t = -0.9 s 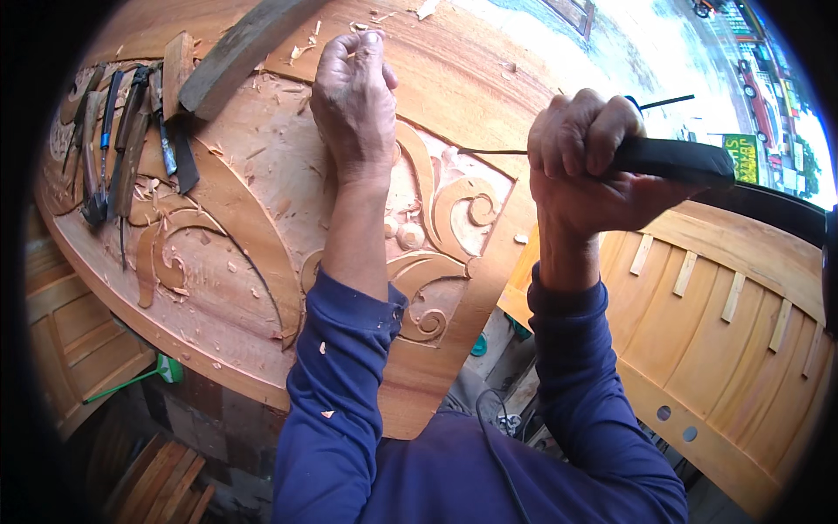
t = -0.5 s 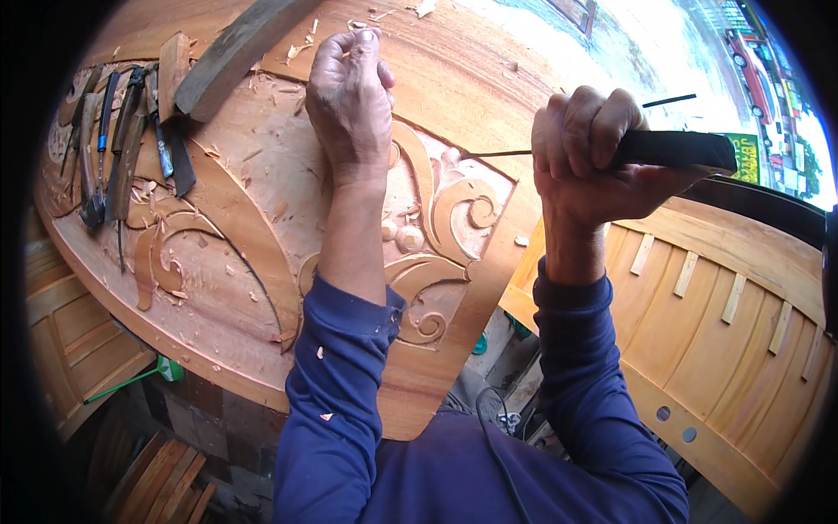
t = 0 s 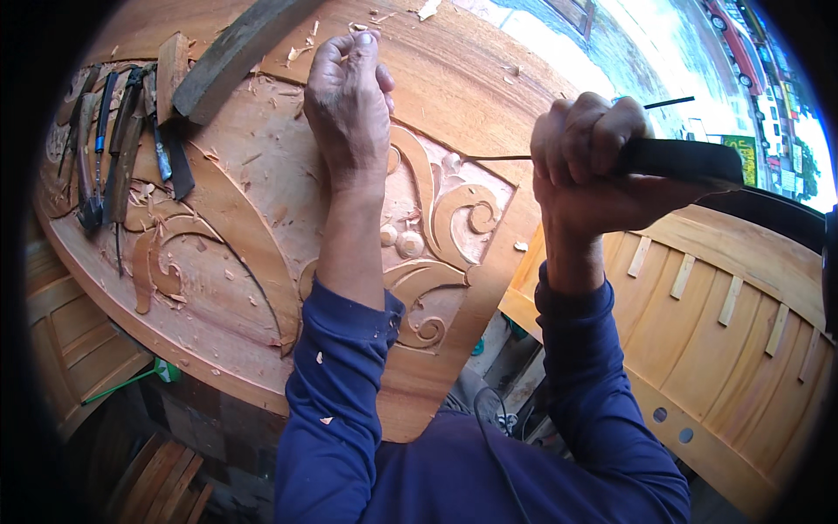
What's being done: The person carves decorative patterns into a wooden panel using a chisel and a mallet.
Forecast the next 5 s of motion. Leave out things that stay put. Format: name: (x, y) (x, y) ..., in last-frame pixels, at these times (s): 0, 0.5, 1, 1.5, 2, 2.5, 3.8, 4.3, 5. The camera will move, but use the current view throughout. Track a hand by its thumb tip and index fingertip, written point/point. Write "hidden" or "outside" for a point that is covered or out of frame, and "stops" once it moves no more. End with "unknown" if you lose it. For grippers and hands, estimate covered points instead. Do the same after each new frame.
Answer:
black-handled chisel: (631, 157) (632, 173) (651, 193) (556, 85) (521, 83) (502, 98) (604, 273) (537, 336) (664, 262)
left hand: (366, 37)/(378, 42) (363, 37)/(374, 40) (363, 37)/(372, 41) (363, 40)/(368, 41) (368, 39)/(370, 41) (364, 33)/(371, 43) (426, 92)/(422, 73) (405, 77)/(393, 39) (376, 68)/(375, 38)
right hand: (717, 211)/(608, 168) (709, 231)/(604, 167) (718, 231)/(634, 175) (588, 54)/(575, 31) (539, 46)/(523, 28) (544, 83)/(444, 57) (600, 270)/(574, 246) (500, 317)/(532, 315) (674, 258)/(663, 219)

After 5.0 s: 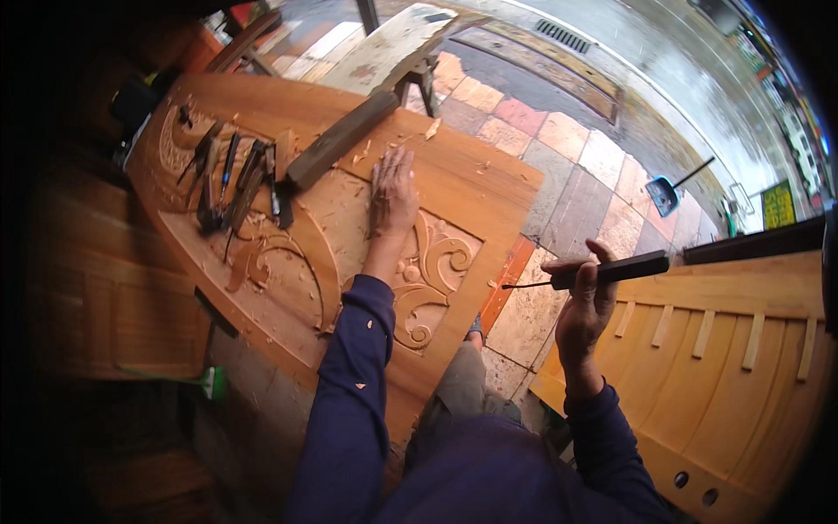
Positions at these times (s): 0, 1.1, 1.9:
black-handled chisel: (589, 275) (557, 163) (500, 211)
left hand: (409, 173)/(409, 153) (393, 286)/(376, 272) (303, 290)/(271, 295)
right hand: (591, 267)/(587, 244) (578, 140)/(543, 141) (534, 169)/(493, 224)

